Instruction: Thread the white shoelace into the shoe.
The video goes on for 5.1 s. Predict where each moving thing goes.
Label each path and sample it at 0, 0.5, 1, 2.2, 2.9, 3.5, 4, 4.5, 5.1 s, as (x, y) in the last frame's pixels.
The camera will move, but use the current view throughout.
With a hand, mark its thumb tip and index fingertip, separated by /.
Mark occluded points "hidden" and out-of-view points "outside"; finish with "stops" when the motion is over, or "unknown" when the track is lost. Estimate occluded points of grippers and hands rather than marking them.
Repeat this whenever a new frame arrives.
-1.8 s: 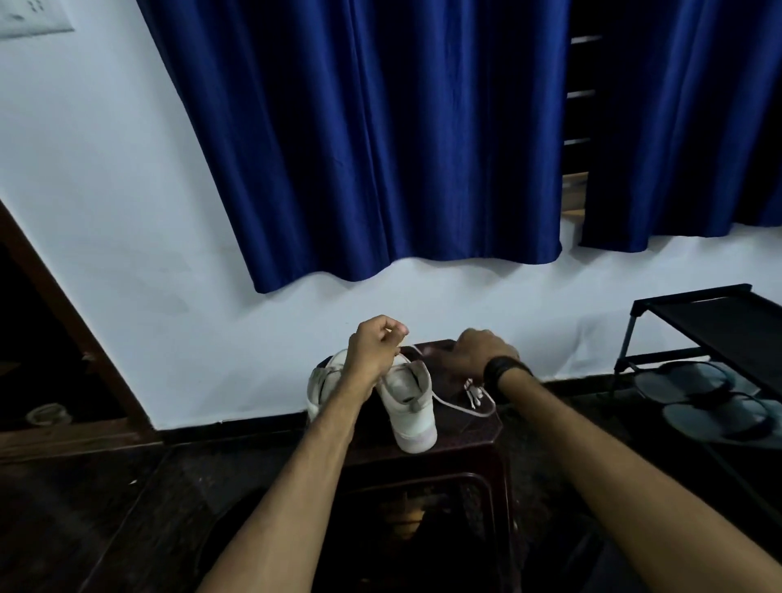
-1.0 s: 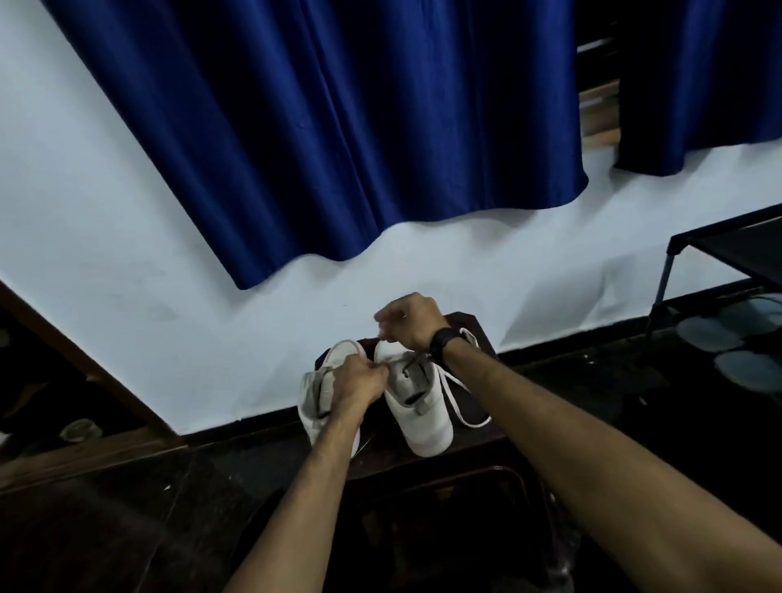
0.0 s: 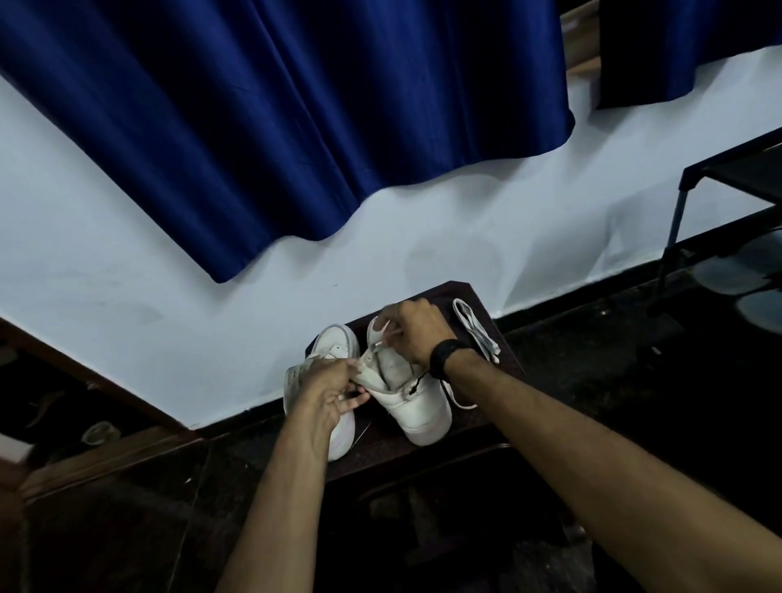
white shoelace: (447, 389) (370, 356) (367, 354) (313, 366) (301, 345) (356, 359) (338, 367) (357, 400) (338, 408)
left hand: (354, 373)/(363, 366) (357, 369)/(367, 361) (360, 355)/(368, 355) (240, 341)/(254, 334) (239, 349)/(244, 342) (348, 359)/(347, 367) (306, 365)/(303, 367) (354, 356)/(363, 344) (312, 355)/(303, 357)
right hand: (393, 335)/(378, 331) (389, 342)/(379, 317) (384, 345)/(378, 322) (383, 353)/(378, 341) (392, 353)/(381, 343) (394, 349)/(382, 338) (397, 354)/(384, 339) (399, 345)/(391, 336) (403, 343)/(390, 329)

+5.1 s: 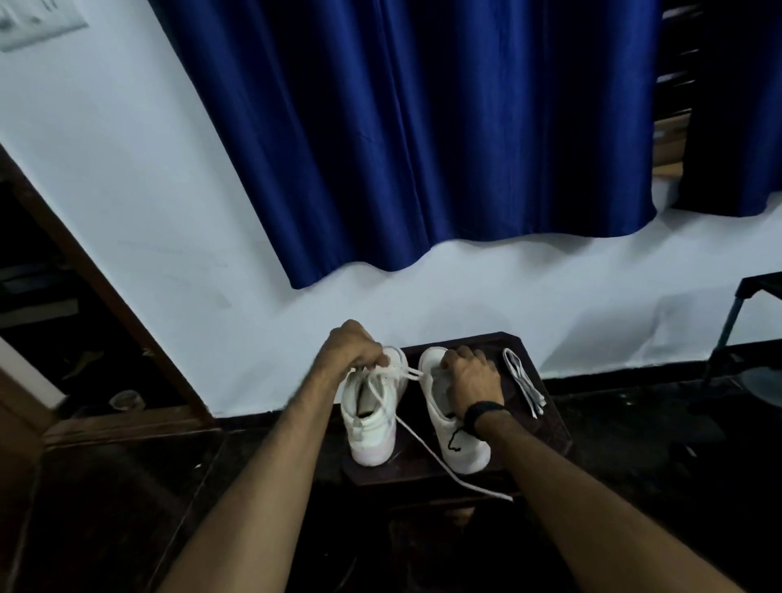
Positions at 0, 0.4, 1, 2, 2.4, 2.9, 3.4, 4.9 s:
white shoelace: (397, 416) (417, 370) (420, 371) (418, 383) (430, 414) (435, 433) (435, 440) (435, 448)
left hand: (384, 365)/(376, 364) (397, 309)/(394, 327) (361, 319)/(361, 313) (405, 337)/(420, 347) (437, 351)/(448, 354) (442, 362)/(448, 360) stops
right hand: (459, 374)/(447, 360) (424, 361)/(422, 359) (435, 345)/(424, 366) (468, 357)/(467, 356) (466, 366)/(467, 376) (471, 371)/(468, 379) (466, 366)/(470, 370) (470, 364)/(461, 371)

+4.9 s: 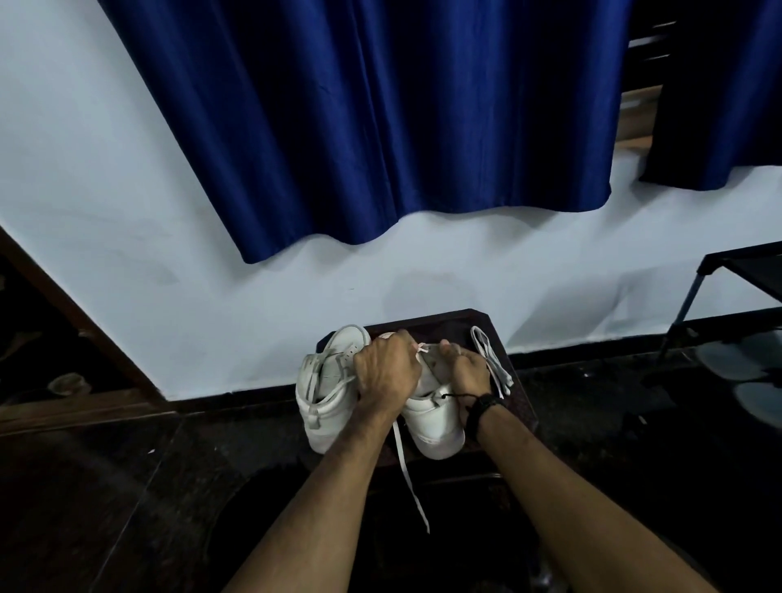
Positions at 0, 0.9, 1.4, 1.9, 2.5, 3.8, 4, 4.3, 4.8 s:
white shoelace: (398, 434) (397, 439) (399, 439) (400, 441) (399, 439) (436, 342) (433, 350) (450, 326) (445, 345)
left hand: (412, 342)/(411, 339) (416, 344)/(416, 345) (420, 344)/(417, 345) (421, 349)/(414, 347) (421, 344)/(419, 344) (399, 363)/(397, 356) (397, 363)/(395, 357) (402, 364)/(399, 356) (408, 366)/(409, 345)
right hand: (437, 344)/(428, 351) (436, 346)/(431, 359) (436, 344)/(428, 352) (435, 346)/(426, 353) (460, 329)/(429, 355) (536, 282)/(540, 295) (456, 360)/(456, 333) (519, 281)/(515, 281) (470, 349)/(460, 353)

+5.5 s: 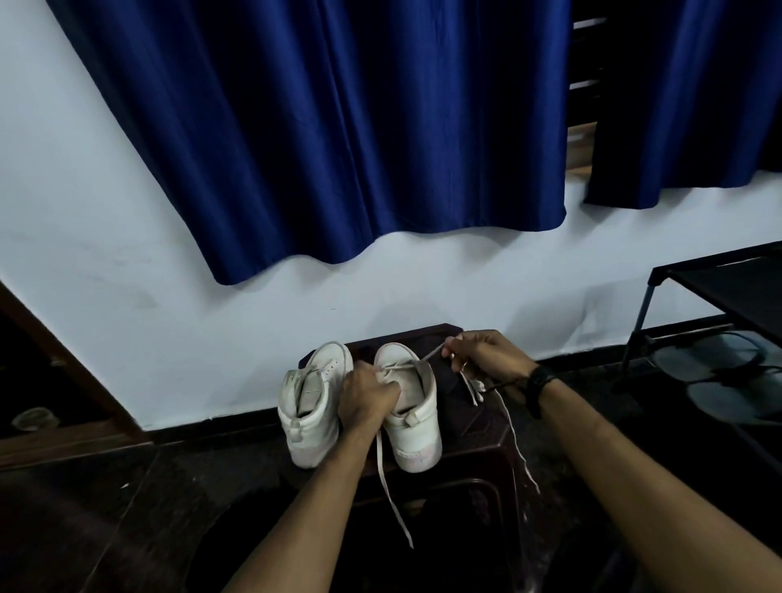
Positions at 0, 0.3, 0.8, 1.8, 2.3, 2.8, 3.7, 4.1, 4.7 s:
white shoelace: (422, 361) (415, 363) (420, 360) (406, 360) (383, 398) (382, 411) (379, 432) (378, 425) (354, 384)
left hand: (389, 383)/(378, 372) (391, 373)/(376, 377) (406, 351)/(413, 369) (380, 326)/(376, 347) (373, 383)/(378, 389) (370, 392)/(372, 384) (370, 388)/(371, 382) (370, 386)/(373, 380) (262, 370)/(271, 355)
right hand: (447, 339)/(446, 357) (422, 326)/(416, 341) (446, 307)/(434, 299) (411, 333)/(401, 345) (386, 349)/(381, 351) (409, 350)/(406, 350) (390, 376)/(386, 372) (383, 374)/(382, 373) (384, 373)/(391, 370)

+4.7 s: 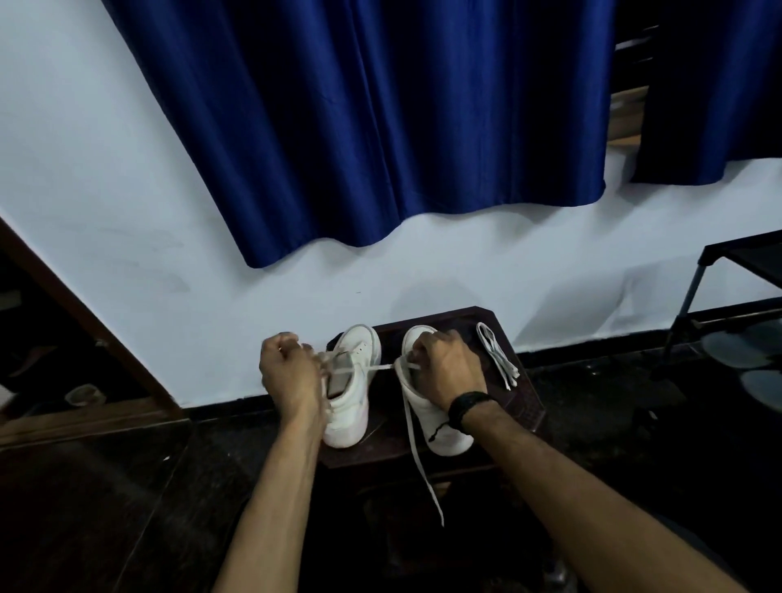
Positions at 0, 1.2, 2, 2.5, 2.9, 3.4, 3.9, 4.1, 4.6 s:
white shoelace: (385, 367) (393, 415) (402, 428) (414, 425) (406, 423) (403, 413) (403, 419) (403, 415) (382, 352)
left hand: (294, 352)/(303, 337) (396, 444)/(386, 449) (393, 451)/(402, 459) (397, 381)/(409, 383) (389, 380)/(393, 385) (392, 376)/(404, 372) (396, 390)/(407, 388) (393, 385)/(408, 386) (353, 331)/(361, 325)
right hand: (414, 356)/(421, 354) (433, 359)/(431, 357) (447, 358)/(445, 341) (453, 365)/(452, 341) (446, 365)/(449, 342) (448, 367)/(450, 343) (450, 364)/(450, 342) (451, 363)/(450, 343) (444, 369)/(448, 344)

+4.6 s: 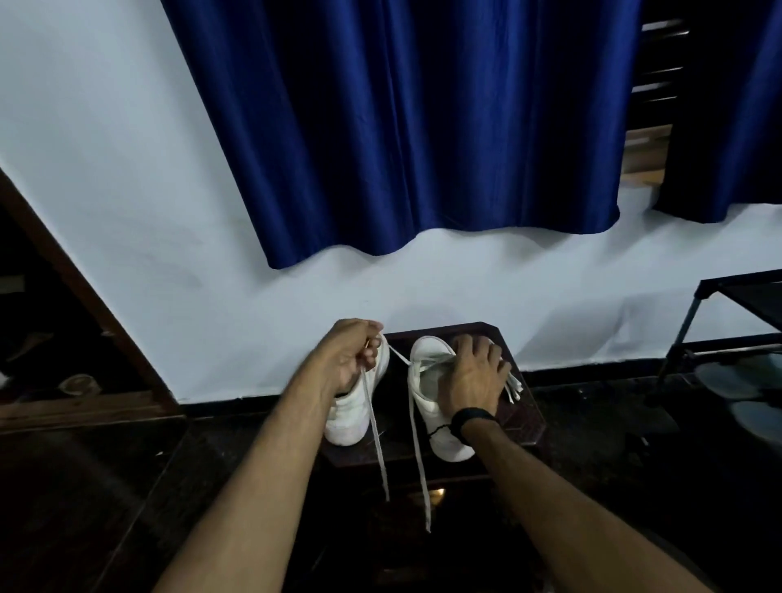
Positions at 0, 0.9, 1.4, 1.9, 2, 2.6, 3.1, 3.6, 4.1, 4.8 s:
white shoelace: (397, 357) (411, 385) (412, 388) (417, 431) (418, 440) (418, 442) (418, 443) (419, 441) (456, 358) (476, 365)
white sneaker being laced: (440, 399) (446, 402) (446, 402) (448, 401) (450, 403) stops
left hand: (370, 335)/(379, 330) (449, 312)/(452, 342) (445, 319)/(456, 331) (440, 348)/(440, 352) (440, 354)/(437, 359) (440, 357)/(441, 365) (447, 359)/(445, 369) (449, 367)/(446, 371) (450, 360)/(449, 366) (452, 365)/(449, 360)
right hand: (453, 378)/(457, 355) (438, 326)/(446, 337) (445, 330)/(451, 335) (462, 357)/(463, 364) (461, 358)/(460, 364) (474, 369)/(465, 366) (473, 368)/(460, 366) (465, 365)/(456, 368) (462, 361)/(457, 362) (496, 362)/(490, 369)

